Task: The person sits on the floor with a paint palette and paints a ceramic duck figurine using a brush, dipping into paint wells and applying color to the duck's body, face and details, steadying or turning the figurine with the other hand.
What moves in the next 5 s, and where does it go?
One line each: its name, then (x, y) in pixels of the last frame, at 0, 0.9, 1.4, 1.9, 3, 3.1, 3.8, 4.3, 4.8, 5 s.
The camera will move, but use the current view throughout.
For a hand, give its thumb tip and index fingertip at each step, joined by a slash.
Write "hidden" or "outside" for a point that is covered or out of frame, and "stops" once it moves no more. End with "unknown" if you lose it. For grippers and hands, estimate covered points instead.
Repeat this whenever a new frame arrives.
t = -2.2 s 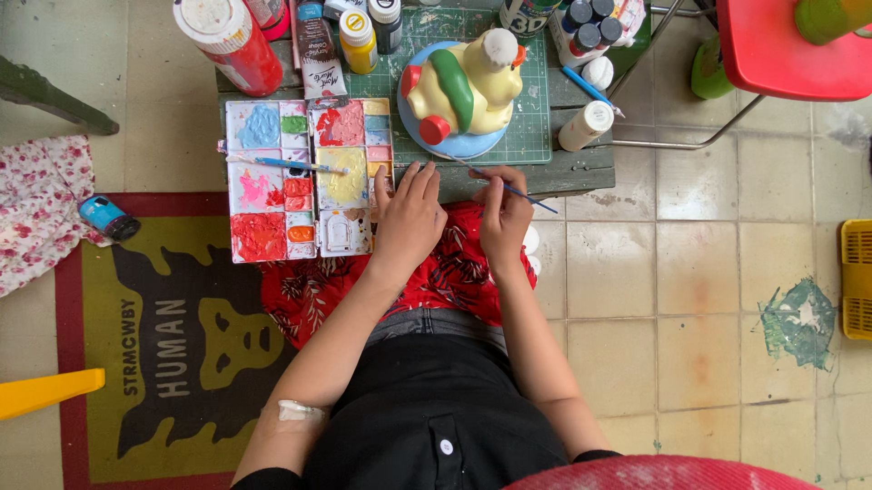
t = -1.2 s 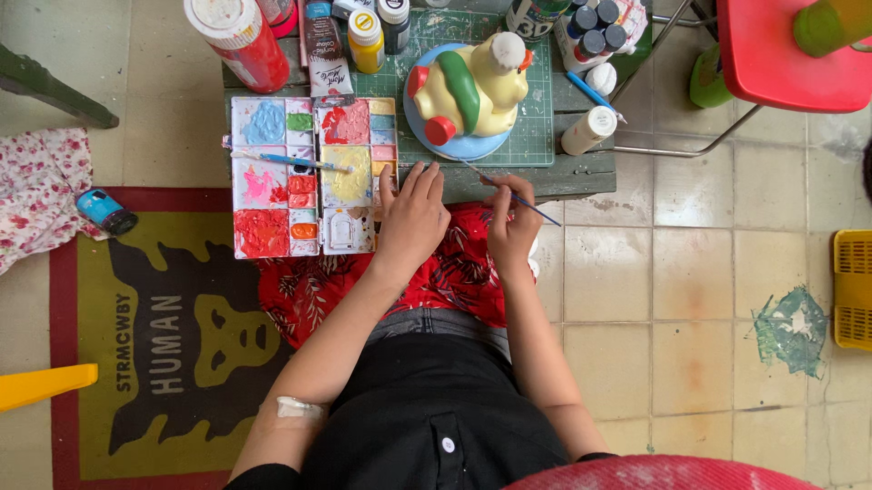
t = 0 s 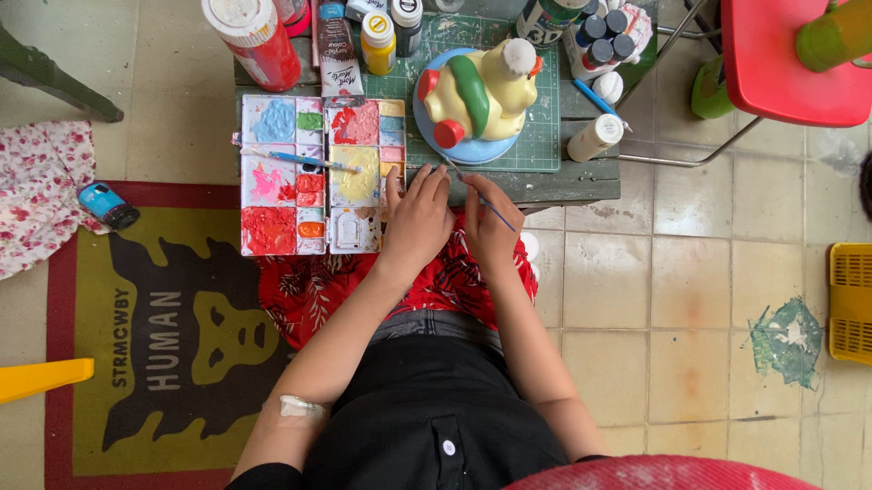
yellow ceramic duck figurine on blue base: (474, 101) (474, 101) (474, 101) (474, 101) (474, 101) (474, 101) (474, 101) (487, 103) (488, 110) (489, 117)
thin dark blue paintbrush: (481, 197) (527, 198) (542, 195) (551, 195) (495, 207) (488, 206) (498, 203) (558, 204) (566, 210) (563, 219)
left hand: (444, 208)/(445, 180) (443, 207)/(443, 179) (442, 209)/(441, 179) (441, 208)/(440, 180) (441, 209)/(441, 181) (441, 209)/(441, 181) (443, 209)/(443, 180) (485, 125)/(479, 98) (522, 76)/(502, 47) (516, 96)/(509, 60)
right hand: (475, 187)/(474, 178) (518, 189)/(516, 181) (533, 186)/(529, 177) (538, 183)/(532, 175) (489, 199)/(484, 190) (482, 196)/(478, 187) (493, 194)/(490, 185) (552, 197)/(549, 189) (563, 203)/(558, 195) (560, 213)/(557, 206)

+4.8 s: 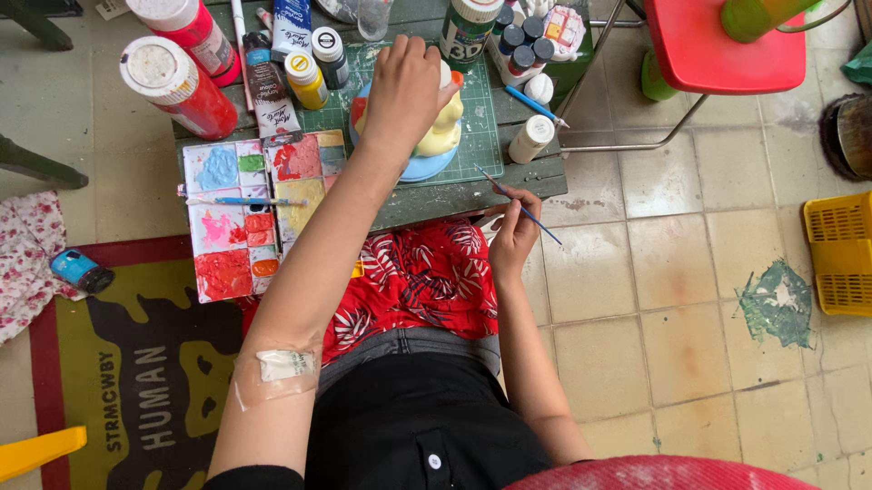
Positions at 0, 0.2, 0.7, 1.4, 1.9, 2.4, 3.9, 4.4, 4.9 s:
thin dark blue paintbrush: (520, 207) (519, 216) (495, 226) (276, 162) (415, 204) (496, 196) (489, 200) (480, 206) (492, 206)
left hand: (455, 87)/(431, 62) (452, 106)/(439, 74) (450, 128)/(468, 84) (154, 243)/(164, 229) (331, 245)/(329, 230) (420, 230)/(387, 186) stops
right hand: (516, 201)/(511, 193) (515, 211)/(512, 204) (490, 222)/(488, 217) (261, 162)/(259, 159) (404, 203)/(401, 198) (492, 190)/(485, 187) (480, 193)/(474, 190) (471, 198)/(465, 194) (480, 199)/(473, 192)

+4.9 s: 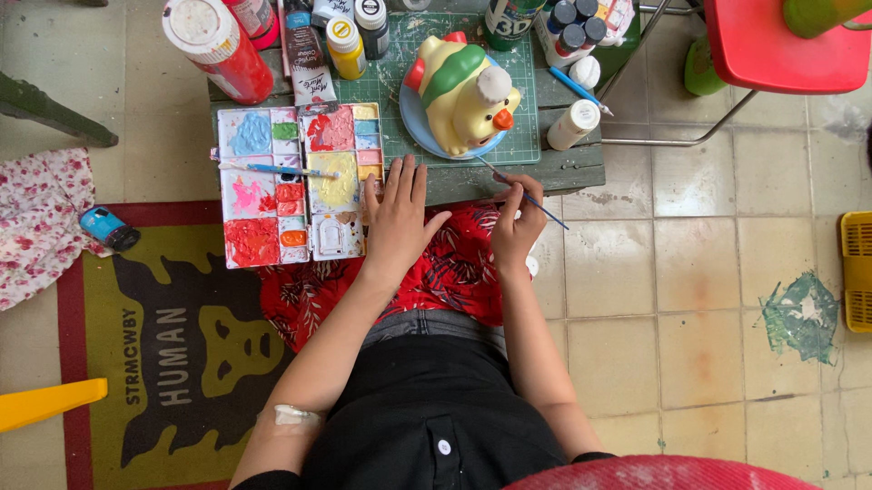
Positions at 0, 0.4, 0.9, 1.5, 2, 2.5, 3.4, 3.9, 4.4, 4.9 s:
thin dark blue paintbrush: (525, 193) (509, 196) (508, 192) (495, 201) (448, 169) (304, 116) (510, 189) (513, 188) (519, 189) (509, 189)
left hand: (449, 215)/(419, 166) (448, 215)/(419, 167) (447, 215)/(419, 166) (447, 215)/(419, 166) (340, 192)/(329, 168) (238, 217)/(234, 209) (443, 211)/(416, 170) stops
right hand: (513, 186)/(507, 178) (499, 187)/(494, 179) (500, 185)/(493, 178) (491, 192)/(486, 184) (434, 164)/(433, 159) (288, 118)/(285, 119) (502, 185)/(500, 181) (505, 183)/(502, 179) (512, 184)/(509, 180) (501, 183)/(497, 179)

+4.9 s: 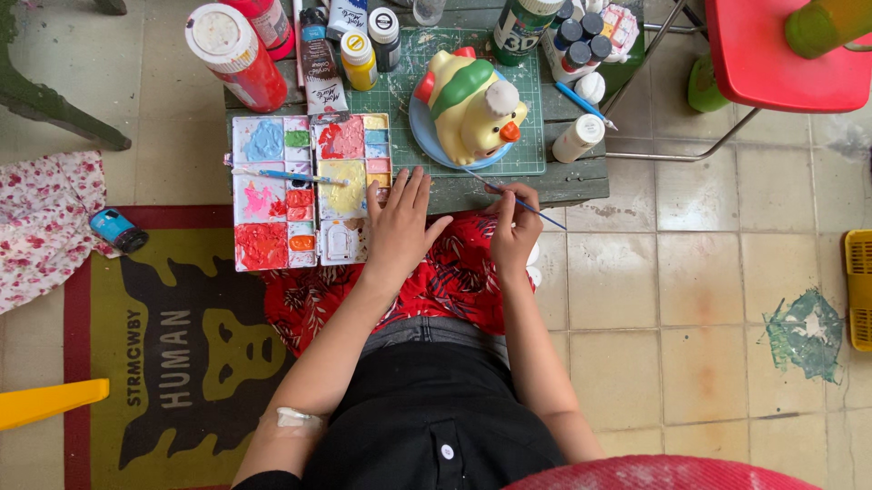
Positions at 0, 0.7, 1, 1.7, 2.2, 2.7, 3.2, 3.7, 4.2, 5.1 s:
thin dark blue paintbrush: (516, 200) (519, 209) (517, 205) (507, 211) (500, 206) (497, 208) (503, 210) (516, 208) (534, 203) (530, 208)
right hand: (508, 194)/(504, 190) (511, 200)/(510, 193) (509, 197)/(509, 189) (499, 203)/(497, 194) (492, 201)/(491, 195) (488, 202)/(483, 192) (494, 204)/(490, 193) (511, 203)/(506, 195) (528, 197)/(523, 190) (526, 199)/(521, 191)

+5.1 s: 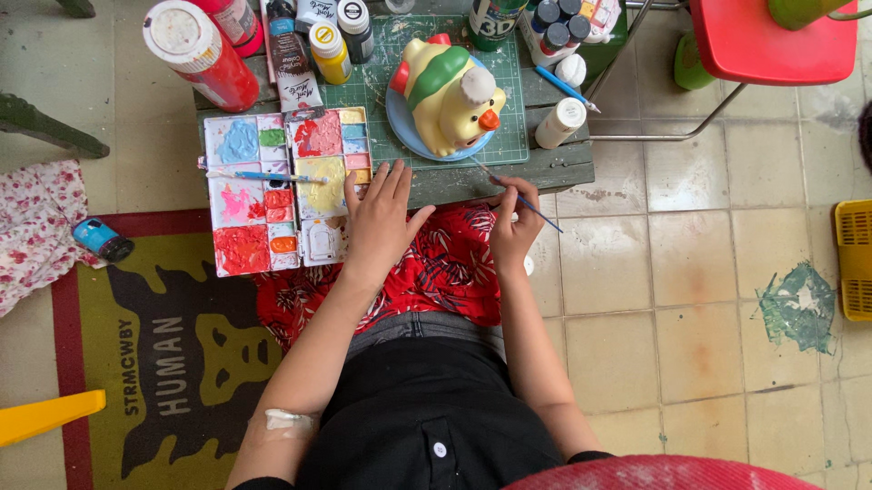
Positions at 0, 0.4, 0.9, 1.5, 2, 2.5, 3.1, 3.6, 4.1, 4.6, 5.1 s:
thin dark blue paintbrush: (518, 195) (519, 195) (517, 207) (533, 178) (533, 183) (515, 182) (509, 185) (510, 184) (523, 184) (522, 188) (523, 192)
left hand: (431, 208)/(403, 169) (430, 210)/(403, 171) (467, 130)/(440, 70) (491, 108)/(467, 67) (489, 98)/(460, 62) (490, 102)/(461, 65) (491, 102)/(466, 63) (490, 103)/(465, 67) (490, 104)/(465, 68) (492, 102)/(466, 66) (482, 72)/(446, 54)
right hand: (514, 186)/(508, 179) (516, 184)/(508, 178) (512, 197)/(507, 191) (524, 169)/(518, 165) (529, 176)/(518, 172) (509, 176)/(500, 173) (506, 178)/(497, 174) (505, 177)/(497, 172) (517, 175)/(509, 170) (514, 178)/(505, 174) (514, 183)/(509, 178)

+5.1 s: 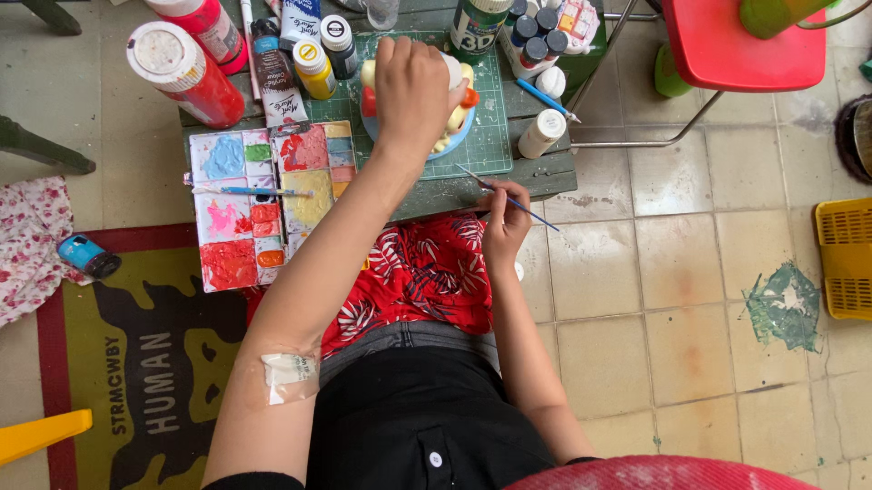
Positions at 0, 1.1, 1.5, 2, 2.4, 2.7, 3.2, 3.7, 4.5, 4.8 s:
yellow ceramic duck figurine on blue base: (436, 106) (415, 97) stops
thin dark blue paintbrush: (510, 199) (489, 173) (504, 173) (503, 171) (496, 174) (496, 172) (499, 172) (498, 174) (495, 177) (505, 176)
left hand: (465, 84)/(429, 68) (425, 229)/(395, 190) (419, 225)/(392, 189) (414, 222)/(389, 189) stops
right hand: (500, 191)/(495, 186) (481, 167)/(478, 165) (494, 165)/(490, 164) (493, 165)/(488, 164) (486, 167)/(482, 162) (487, 165)/(483, 161) (491, 164)/(487, 161) (492, 166)/(488, 162) (484, 170)/(480, 167) (495, 168)/(490, 165)

